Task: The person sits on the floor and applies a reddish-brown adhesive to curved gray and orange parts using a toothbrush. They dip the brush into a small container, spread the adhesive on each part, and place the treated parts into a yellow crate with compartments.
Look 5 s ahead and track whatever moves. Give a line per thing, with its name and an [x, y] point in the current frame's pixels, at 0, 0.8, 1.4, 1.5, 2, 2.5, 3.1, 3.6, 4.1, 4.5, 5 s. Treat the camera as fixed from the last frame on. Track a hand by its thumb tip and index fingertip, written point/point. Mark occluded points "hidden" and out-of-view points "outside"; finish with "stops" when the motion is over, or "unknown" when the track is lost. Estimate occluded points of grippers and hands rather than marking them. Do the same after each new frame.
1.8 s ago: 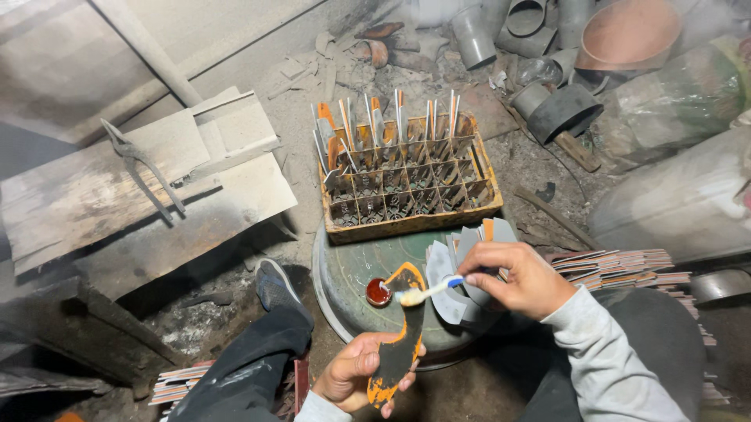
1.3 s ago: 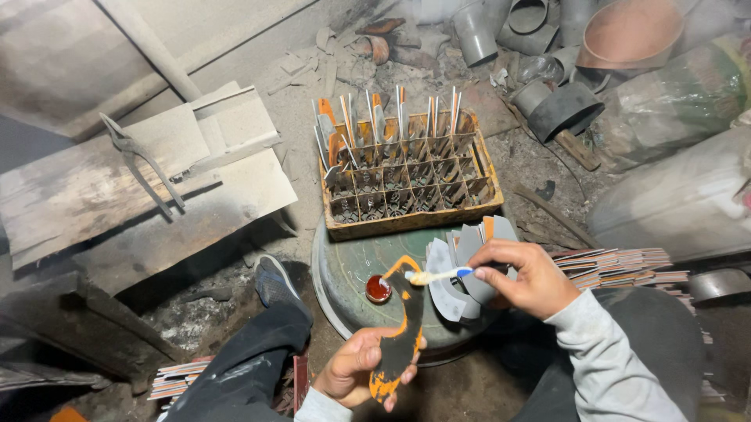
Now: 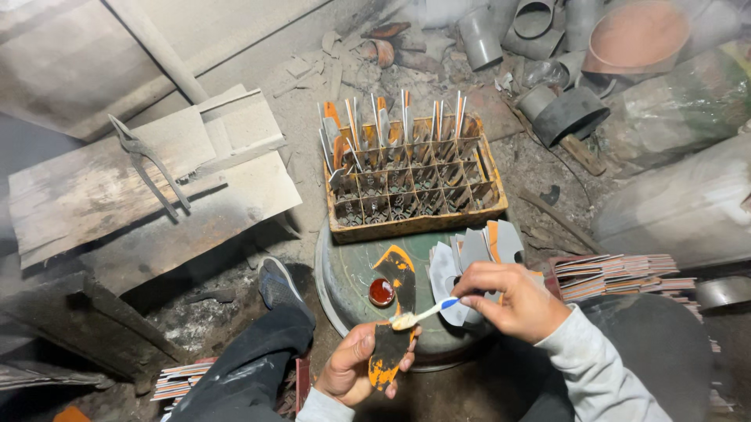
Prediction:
white and blue toothbrush: [432, 311] [447, 290] [450, 271] [476, 219] [499, 216] [507, 199] [457, 240] [473, 230] [457, 235] [456, 227] [495, 200]
black and orange curved part: [398, 322] [400, 329] [417, 340] [418, 340] [371, 286] [388, 194] [440, 254] [445, 235] [429, 233] [421, 226] [359, 131]
left hand: [367, 336]/[416, 328] [369, 343]/[417, 339] [385, 359]/[425, 348] [391, 365]/[424, 346] [368, 324]/[363, 281] [342, 204]/[358, 166] [418, 259]/[445, 240] [403, 233]/[377, 165] [413, 225]/[410, 207] [408, 214]/[409, 199] [356, 127]/[351, 111]
right hand: [468, 295]/[461, 288] [479, 281]/[472, 272] [488, 261]/[485, 252] [512, 237]/[509, 228] [526, 231]/[524, 221] [529, 222]/[524, 214] [456, 279]/[447, 267] [462, 272]/[456, 255] [451, 271]/[448, 255] [453, 265]/[447, 236] [478, 235]/[469, 207]

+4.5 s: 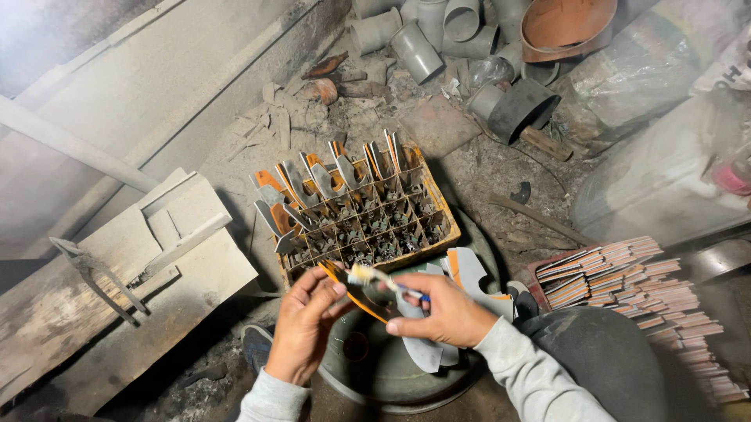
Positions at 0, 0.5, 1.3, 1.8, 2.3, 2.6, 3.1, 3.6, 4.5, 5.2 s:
white and blue toothbrush: [391, 285] [421, 251] [415, 252] [417, 247] [426, 248] [395, 304] [374, 346] [379, 349] [350, 347] [348, 341]
black and orange curved part: [352, 295] [291, 200] [280, 216] [274, 225] stops
light gray curved part: [420, 349] [420, 349] [420, 349] [407, 330] [396, 347] [278, 366] outside [220, 414] [270, 391] [282, 392]
left hand: [338, 285]/[341, 266] [288, 196]/[281, 181] [296, 223]/[279, 198] [408, 321]/[391, 327] [383, 348]/[388, 346] [289, 367]/[293, 359] [225, 392]/[231, 386] [222, 391]/[239, 381] [273, 369]/[286, 362] [284, 373]/[295, 368]
right hand: [391, 328]/[387, 293] [407, 294]/[401, 261] [404, 290]/[395, 266] [405, 281]/[397, 259] [419, 286]/[417, 263] [416, 317]/[415, 304] [405, 357]/[388, 340] [404, 352]/[406, 341] [378, 352]/[376, 344] [374, 354]/[370, 343]

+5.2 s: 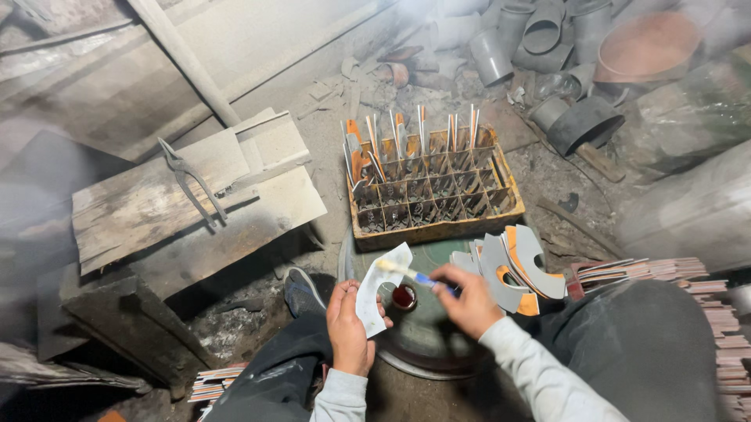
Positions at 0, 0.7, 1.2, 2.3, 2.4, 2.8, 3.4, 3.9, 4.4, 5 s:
white and blue toothbrush: [413, 274] [437, 260] [420, 290] [436, 262] [414, 280] [451, 251] [448, 248] [408, 290] [423, 274] [419, 284]
left hand: [351, 289]/[360, 287] [346, 291]/[354, 288] [347, 290]/[355, 287] [356, 290]/[366, 288] [357, 289]/[367, 287] [358, 289]/[368, 288] [354, 288]/[362, 281] [359, 289]/[356, 277] [357, 291]/[358, 283] [368, 292]/[358, 265]
right hand: [436, 289]/[433, 281] [459, 272]/[457, 263] [451, 292]/[448, 283] [451, 283]/[448, 273] [443, 290]/[440, 280] [474, 267]/[472, 258] [470, 270]/[467, 260] [436, 299]/[432, 290] [445, 292]/[442, 282] [416, 309]/[401, 310]

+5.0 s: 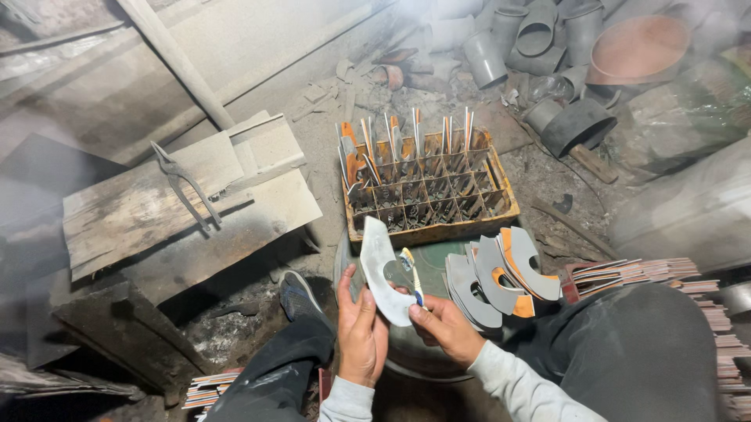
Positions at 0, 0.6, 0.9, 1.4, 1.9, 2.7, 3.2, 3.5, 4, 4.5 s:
white and blue toothbrush: [417, 284] [446, 279] [447, 259] [417, 294] [425, 302] [441, 313] [417, 292] [415, 301] [438, 269] [444, 264]
light gray curved part: [375, 275] [430, 324] [433, 313] [365, 273] [370, 273] [372, 274] [382, 286] [384, 283] [392, 292] [397, 293]
left hand: [366, 292]/[356, 265] [397, 348]/[406, 281] [390, 344]/[402, 300] [356, 316]/[345, 276] [360, 316]/[349, 277] [361, 317]/[352, 280] [367, 326]/[362, 289] [368, 325]/[365, 288] [367, 330]/[370, 293] [369, 331]/[372, 292]
right hand: [414, 308]/[399, 310] [455, 304]/[463, 319] [463, 284]/[463, 299] [442, 309]/[437, 297] [448, 306]/[446, 300] [461, 318]/[462, 316] [448, 301]/[439, 290] [452, 309]/[441, 299] [472, 282]/[462, 271] [478, 275]/[468, 264]

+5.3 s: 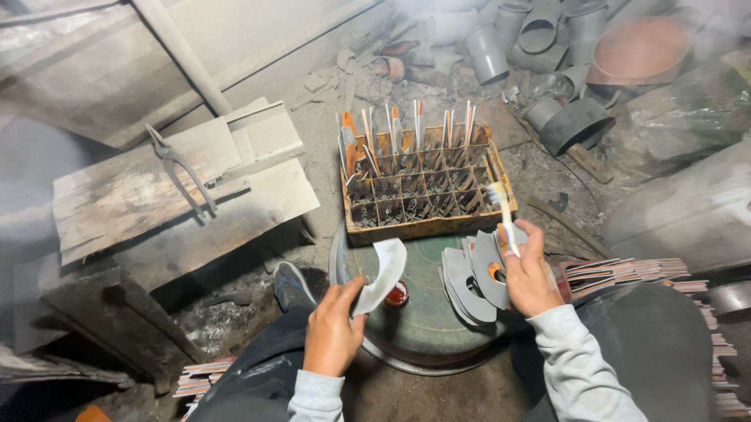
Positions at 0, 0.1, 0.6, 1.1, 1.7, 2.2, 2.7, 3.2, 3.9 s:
white and blue toothbrush: [507, 218] [521, 211] [423, 233] [559, 132] [543, 230] [453, 296] [457, 287] [452, 303] [445, 300]
light gray curved part: [387, 275] [400, 287] [428, 314] [432, 312] [420, 305] [425, 307] [430, 313] [424, 305] [423, 296]
left hand: [363, 316]/[363, 278] [365, 322]/[372, 284] [382, 334]/[403, 304] [384, 341]/[403, 308] [382, 342]/[395, 302] [386, 342]/[398, 305] [386, 344]/[401, 308] [389, 342]/[398, 300] [391, 339]/[398, 298]
right hand: [511, 252]/[519, 225] [498, 255]/[515, 216] [444, 296]/[440, 275] [529, 183]/[547, 178] [564, 257]/[565, 234] [505, 305]/[482, 287] [506, 299]/[484, 279] [494, 321]/[474, 299] [486, 330]/[465, 306]

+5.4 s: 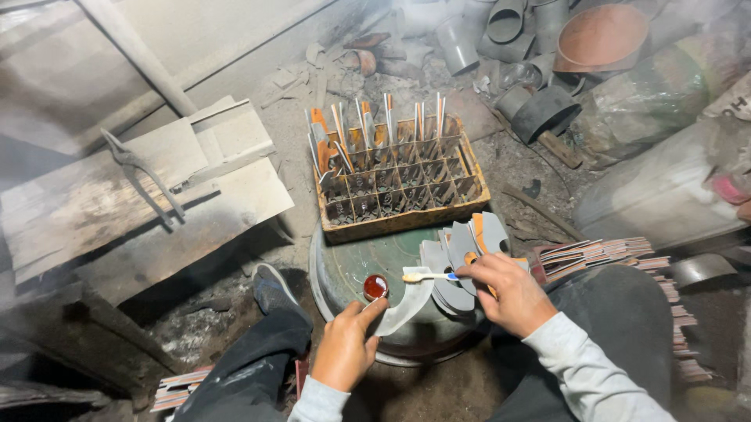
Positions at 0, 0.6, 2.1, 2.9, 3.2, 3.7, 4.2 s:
white and blue toothbrush: [439, 275] [448, 257] [468, 227] [477, 196] stops
light gray curved part: [411, 301] [408, 298] [391, 287] [338, 112] [333, 113] [330, 113] [332, 123]
left hand: [375, 342]/[382, 303] [372, 338]/[380, 298] [369, 328]/[369, 287] [350, 152]/[342, 143] [348, 146]/[344, 138] [354, 148]/[351, 139] [364, 153]/[357, 145]
right hand: [481, 295]/[459, 275] [491, 277]/[473, 257] [505, 242]/[491, 227] [504, 209]/[491, 195] [504, 210]/[492, 198] [497, 211]/[487, 200] [501, 207]/[490, 194]

